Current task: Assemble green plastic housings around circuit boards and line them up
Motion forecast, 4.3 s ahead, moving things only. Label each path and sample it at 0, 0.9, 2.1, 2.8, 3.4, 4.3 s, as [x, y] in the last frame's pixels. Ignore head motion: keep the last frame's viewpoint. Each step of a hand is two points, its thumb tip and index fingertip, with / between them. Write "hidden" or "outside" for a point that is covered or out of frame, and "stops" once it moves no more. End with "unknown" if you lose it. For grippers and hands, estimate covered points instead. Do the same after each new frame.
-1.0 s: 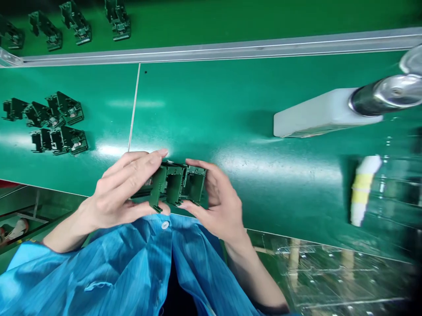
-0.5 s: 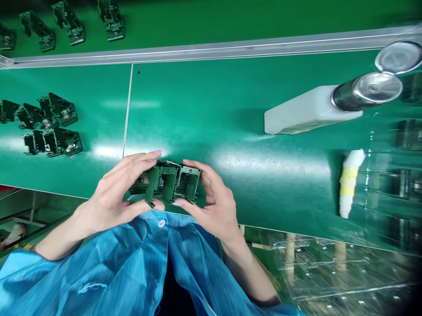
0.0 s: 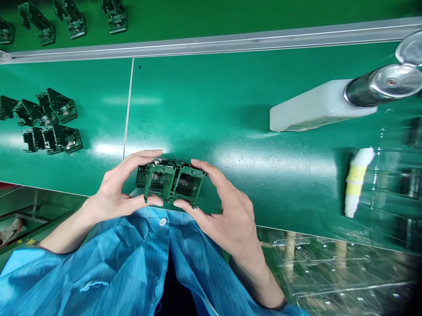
green plastic housing with circuit board: [156, 180] [158, 180] [153, 184] [152, 192] [146, 141] [130, 131]
green plastic housing with circuit board: [188, 185] [186, 185] [184, 188] [184, 199] [214, 158] [241, 137]
left hand: [158, 203]/[154, 159] [159, 203]/[153, 159] [158, 206]/[152, 163] [158, 217]/[151, 169] [135, 153]/[136, 156] [102, 119]/[127, 117]
right hand: [177, 195]/[190, 161] [179, 197]/[189, 162] [175, 203]/[187, 168] [172, 218]/[189, 174] [214, 177]/[208, 181] [289, 130]/[255, 126]

